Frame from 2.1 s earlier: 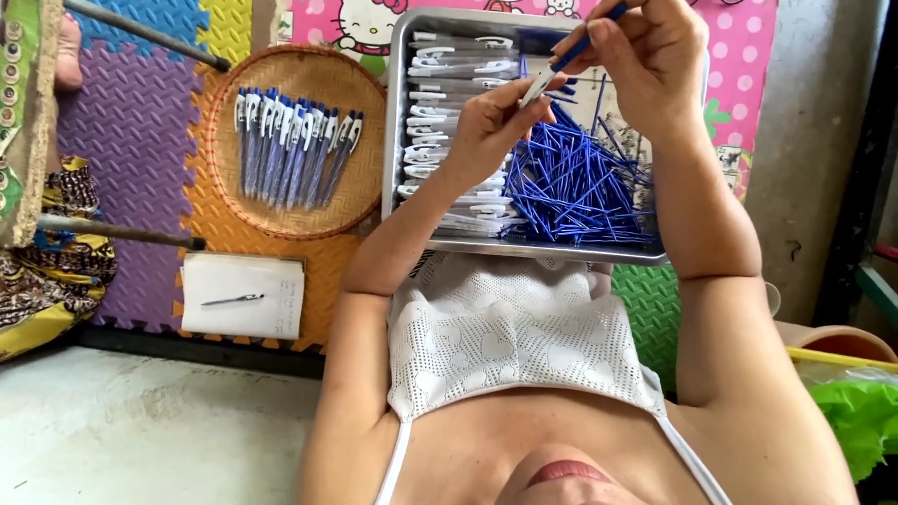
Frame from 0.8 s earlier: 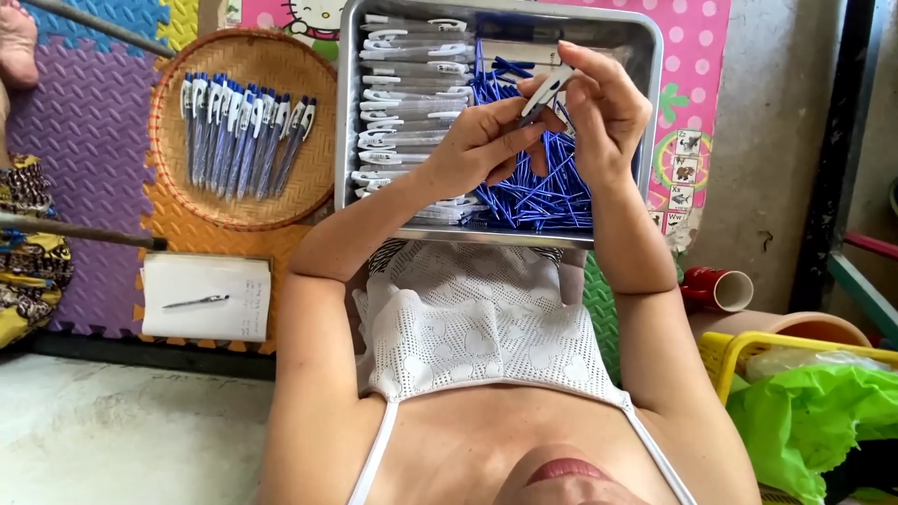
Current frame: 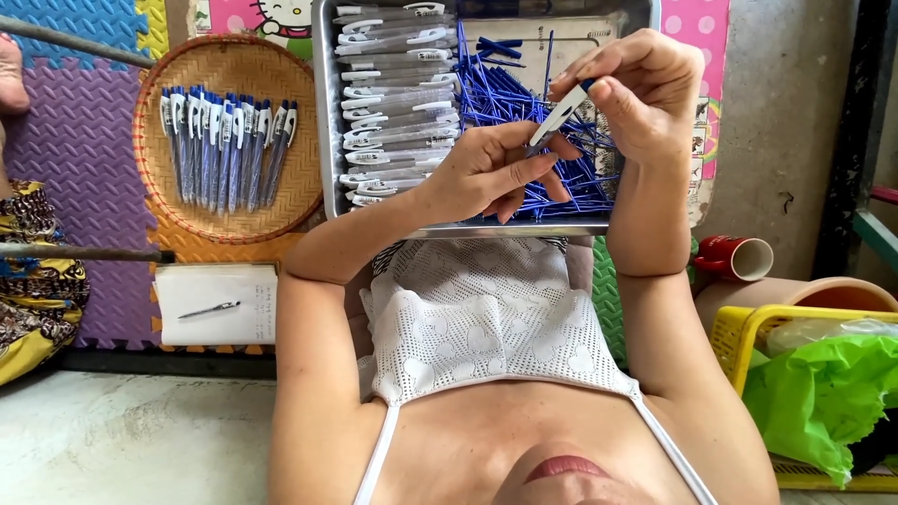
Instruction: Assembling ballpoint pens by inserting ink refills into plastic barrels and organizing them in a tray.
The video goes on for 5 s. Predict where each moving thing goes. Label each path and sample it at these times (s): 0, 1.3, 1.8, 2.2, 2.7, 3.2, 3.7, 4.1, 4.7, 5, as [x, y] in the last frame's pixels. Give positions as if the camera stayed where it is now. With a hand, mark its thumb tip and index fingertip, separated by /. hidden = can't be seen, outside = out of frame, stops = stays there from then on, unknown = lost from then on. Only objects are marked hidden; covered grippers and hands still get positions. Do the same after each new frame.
clear pen barrel with white clip: [553, 123] [526, 68] [518, 62] [524, 70] [530, 52] [529, 64] [533, 46] [385, 41] [244, 129] hidden
blue pen plunger: [586, 84] [545, 35] [543, 27] [556, 41] [561, 15] [568, 31] [566, 4] hidden hidden hidden
left hand: [545, 165]/[570, 154] [517, 112]/[530, 105] [509, 99]/[523, 83] [513, 98]/[525, 69] [515, 97]/[528, 93] [523, 92]/[531, 58] [522, 90]/[538, 78] [365, 80]/[367, 44] [266, 141]/[253, 110] [425, 67]/[441, 51]
right hand: [596, 90]/[598, 71] [498, 99]/[499, 63] [509, 81]/[498, 45] [563, 31]/[513, 64] [498, 75]/[508, 45] [571, 17]/[516, 61] [500, 65]/[508, 40] [517, 54]/outside [535, 41]/outside outside

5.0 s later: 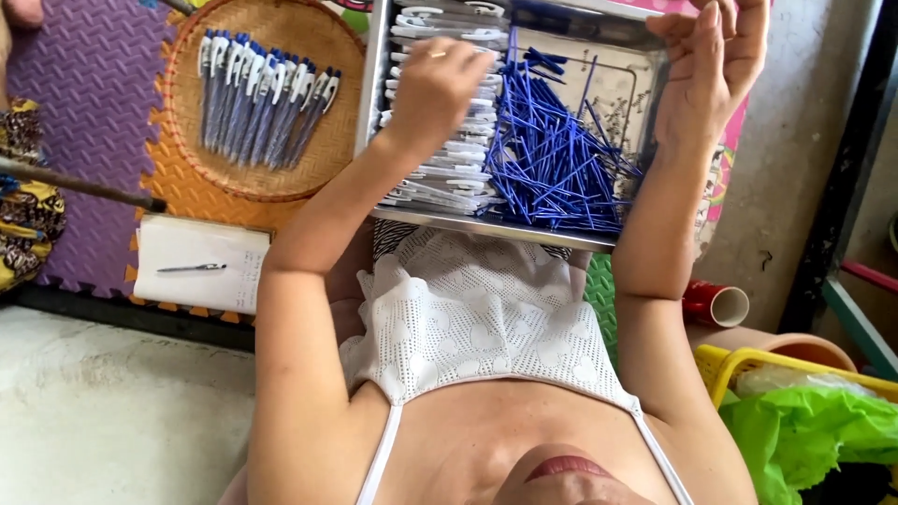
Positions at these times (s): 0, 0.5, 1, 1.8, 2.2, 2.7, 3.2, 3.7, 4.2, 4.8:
blue ink refill: hidden hidden hidden hidden [527, 35] [558, 36] [631, 53] [603, 58] [556, 60] [652, 8]
small metal spring: hidden hidden hidden hidden hidden [515, 23] [528, 66] [527, 72] [511, 65] hidden
left hand: [470, 60]/[490, 48] [554, 96]/[555, 83] [572, 47]/[581, 47] [496, 21]/[500, 5] [500, 30]/[504, 13] [509, 42]/[512, 25] [528, 83]/[524, 45] [530, 88]/[527, 52] [532, 81]/[516, 27] [449, 6]/[453, 3]
right hand: [708, 14]/outside [722, 28]/[726, 14] [714, 16]/outside [508, 67]/[518, 61] [515, 61]/[518, 60] [548, 48]/[545, 39] [630, 61]/[652, 44] [597, 63]/[618, 49] [568, 59]/[564, 53] [670, 13]/outside

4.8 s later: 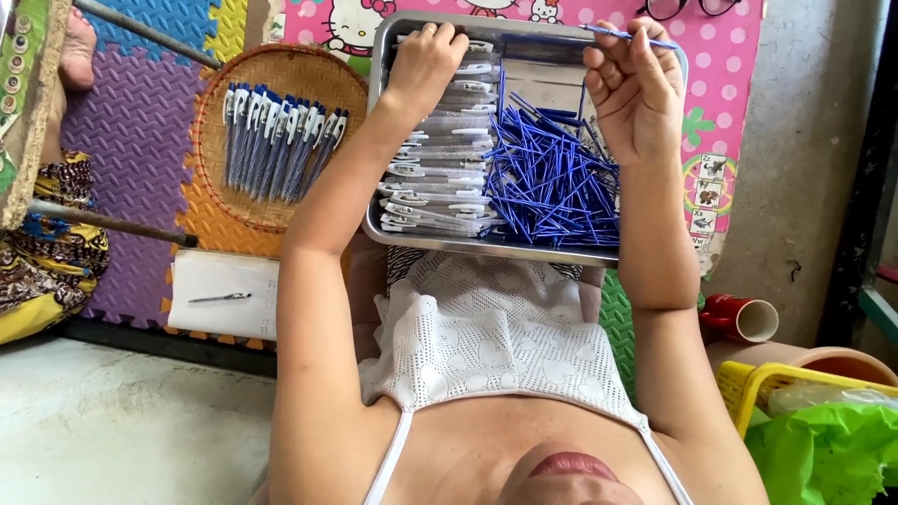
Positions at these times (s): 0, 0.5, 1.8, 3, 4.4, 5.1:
blue ink refill: [630, 36] [664, 57] [628, 52] hidden hidden hidden
clear pen barrel with white clip: [449, 43] [519, 37] [552, 92] [538, 82] [528, 90] [546, 135]
blue pen plunger: hidden hidden hidden hidden [562, 114] [631, 107]
left hand: [448, 45]/[451, 43] [511, 51]/[516, 26] [542, 114]/[554, 80] [532, 89]/[549, 69] [531, 119]/[531, 85] [550, 157]/[557, 125]
right hand: [647, 40]/[639, 29] [663, 68]/[667, 51] [591, 67]/[679, 11] [653, 49]/[645, 31] [566, 123]/[572, 106] [640, 112]/[643, 87]

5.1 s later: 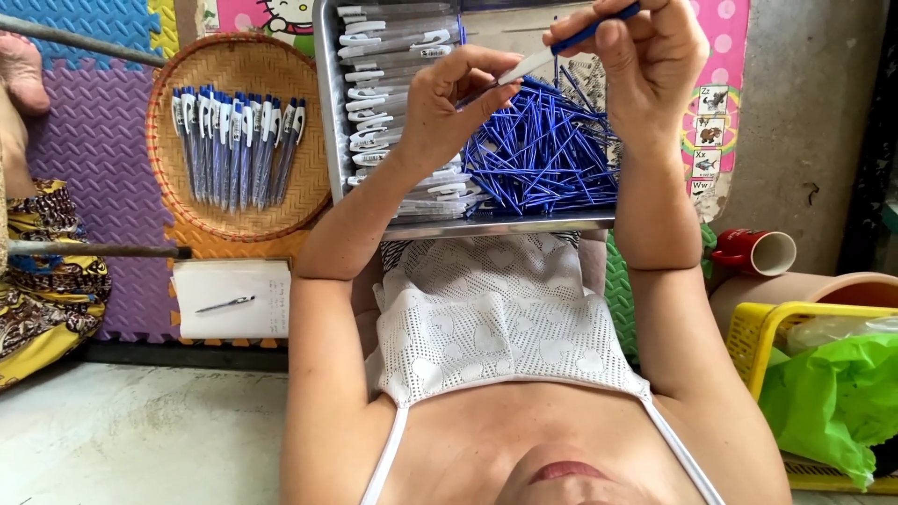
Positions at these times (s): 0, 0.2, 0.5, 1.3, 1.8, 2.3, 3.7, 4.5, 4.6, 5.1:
clear pen barrel with white clip: [508, 77] [520, 82] [527, 125] [533, 145] [536, 140] [536, 140] [533, 200] [290, 94] [209, 115] hidden
blue pen plunger: [595, 28] [602, 39] [600, 88] [573, 112] [573, 100] [575, 97] hidden hidden hidden hidden
left hand: [516, 102]/[517, 63] [523, 111]/[525, 73] [529, 147]/[530, 114] [512, 187]/[527, 137] [514, 190]/[529, 140] [516, 190]/[529, 140] [507, 203]/[522, 187] [296, 121]/[284, 94] [232, 123]/[211, 104] [315, 89]/[286, 41]
right hand: [605, 33]/[607, 0] [630, 38]/[611, 22] [625, 77]/[609, 64] [571, 114]/[551, 101] [574, 98]/[573, 83] [578, 90]/[576, 80] [582, 190]/[545, 187] [583, 158]/[623, 105] [594, 148]/[628, 105] [601, 145]/[627, 109]

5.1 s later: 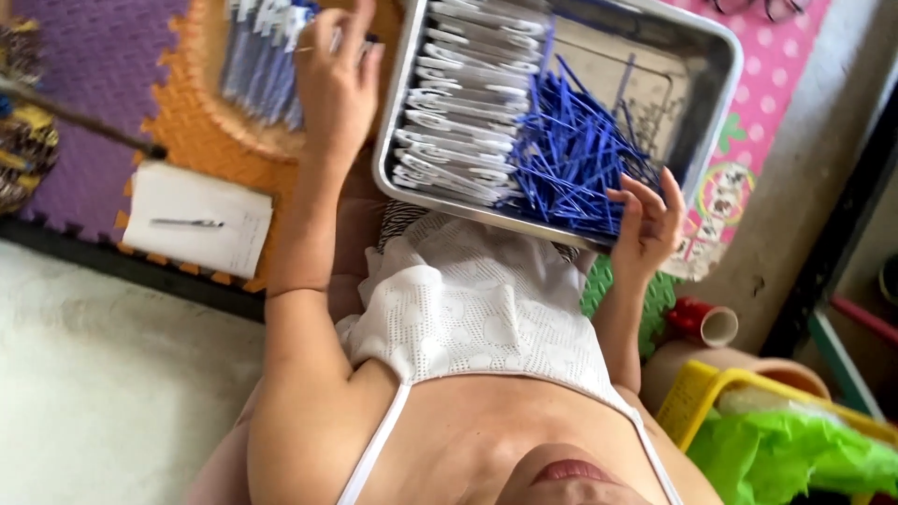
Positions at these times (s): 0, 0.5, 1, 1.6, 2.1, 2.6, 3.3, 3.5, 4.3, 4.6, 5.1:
blue ink refill: hidden hidden hidden hidden hidden [650, 108] [692, 195] [663, 190] [606, 209] [608, 204] [621, 190]
clear pen barrel with white clip: hidden hidden hidden hidden hidden hidden hidden hidden hidden [462, 100] [438, 76]
small metal spring: hidden hidden hidden hidden [554, 76] [555, 91] [587, 169] [585, 172] [572, 220] [571, 212] [575, 192]
left hand: [377, 58]/[373, 2] [588, 75]/[599, 70] [629, 141]/[634, 127] [598, 84]/[624, 77] [539, 83]/[552, 75] [544, 106]/[551, 92] [568, 181]/[579, 166] [572, 179]/[583, 168] [559, 215]/[579, 184] [452, 104]/[469, 94] [460, 92]/[443, 40]
right hand: [630, 198]/[666, 175] [625, 202]/[629, 189] [619, 200]/[619, 187] [614, 197]/[615, 183] [570, 91]/[585, 89] [637, 115]/[641, 103] [720, 212]/[725, 197] [712, 207]/[714, 197] [630, 209]/[620, 202] [626, 203]/[621, 196] [635, 195]/[638, 185]

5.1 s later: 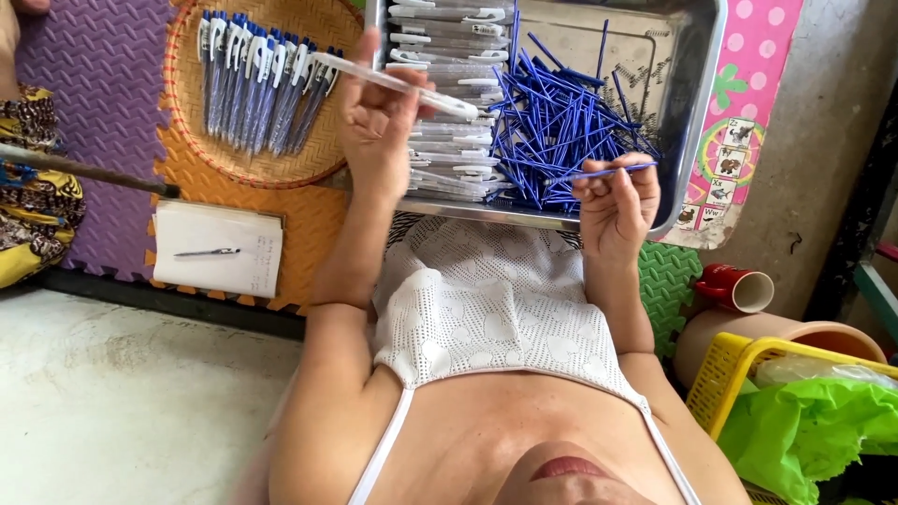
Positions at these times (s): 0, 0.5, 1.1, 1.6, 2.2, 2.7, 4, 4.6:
blue ink refill: [606, 171] [609, 164] [648, 145] hidden hidden hidden hidden hidden
clear pen barrel with white clip: [396, 84] [469, 128] [546, 158] [520, 155] [471, 114] [530, 123] [566, 186] [582, 164]
blue pen plunger: [581, 77] [581, 77] [581, 77] [581, 77] [579, 82] [597, 142] [648, 143] [640, 116]
small metal spring: [558, 180] [549, 153] hidden hidden hidden hidden hidden hidden
left hand: [421, 97]/[394, 47] [461, 136]/[450, 104] [502, 176]/[481, 124] [520, 176]/[529, 160] [484, 162]/[488, 130] [531, 178]/[535, 142] [542, 222]/[555, 189] [550, 212]/[563, 181]
right hand: [621, 174]/[622, 164] [620, 171]/[629, 160] [631, 149]/[638, 136] [622, 139]/[640, 103] [590, 81]/[581, 66] [582, 155]/[582, 138] [638, 146]/[637, 136] [656, 126]/[635, 100]

